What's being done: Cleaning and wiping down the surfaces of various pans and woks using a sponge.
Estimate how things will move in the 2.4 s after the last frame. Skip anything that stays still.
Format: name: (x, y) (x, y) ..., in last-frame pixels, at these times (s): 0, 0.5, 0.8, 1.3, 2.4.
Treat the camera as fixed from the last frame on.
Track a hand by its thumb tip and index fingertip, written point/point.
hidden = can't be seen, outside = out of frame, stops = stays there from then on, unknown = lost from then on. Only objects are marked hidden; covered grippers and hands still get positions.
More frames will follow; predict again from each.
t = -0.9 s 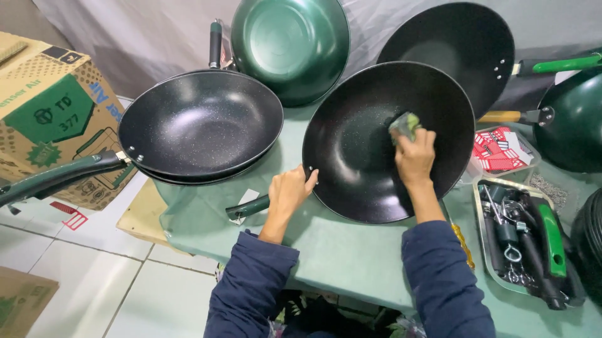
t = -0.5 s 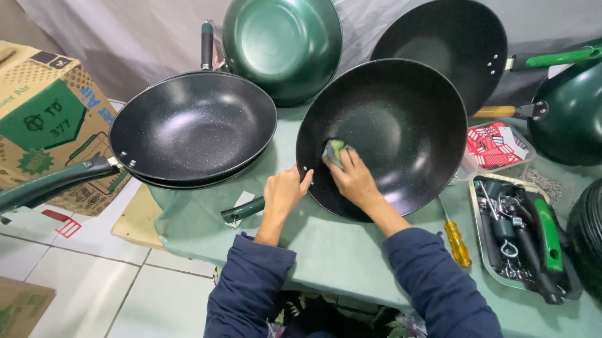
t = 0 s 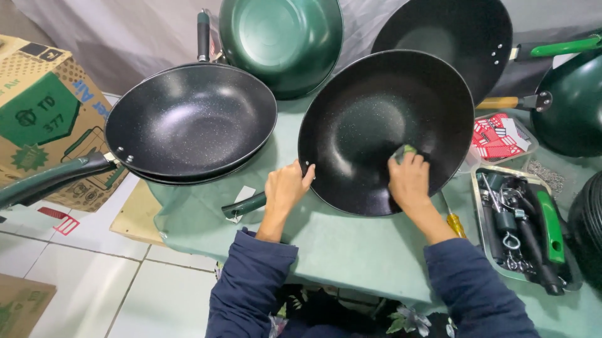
yellow-green and grey sponge: (404, 154) (315, 148) (329, 186) (320, 185) (319, 148)
right hand: (396, 168)/(396, 167) (314, 164)/(310, 159) (334, 198)/(332, 198) (322, 197)/(320, 198) (326, 158)/(321, 143)

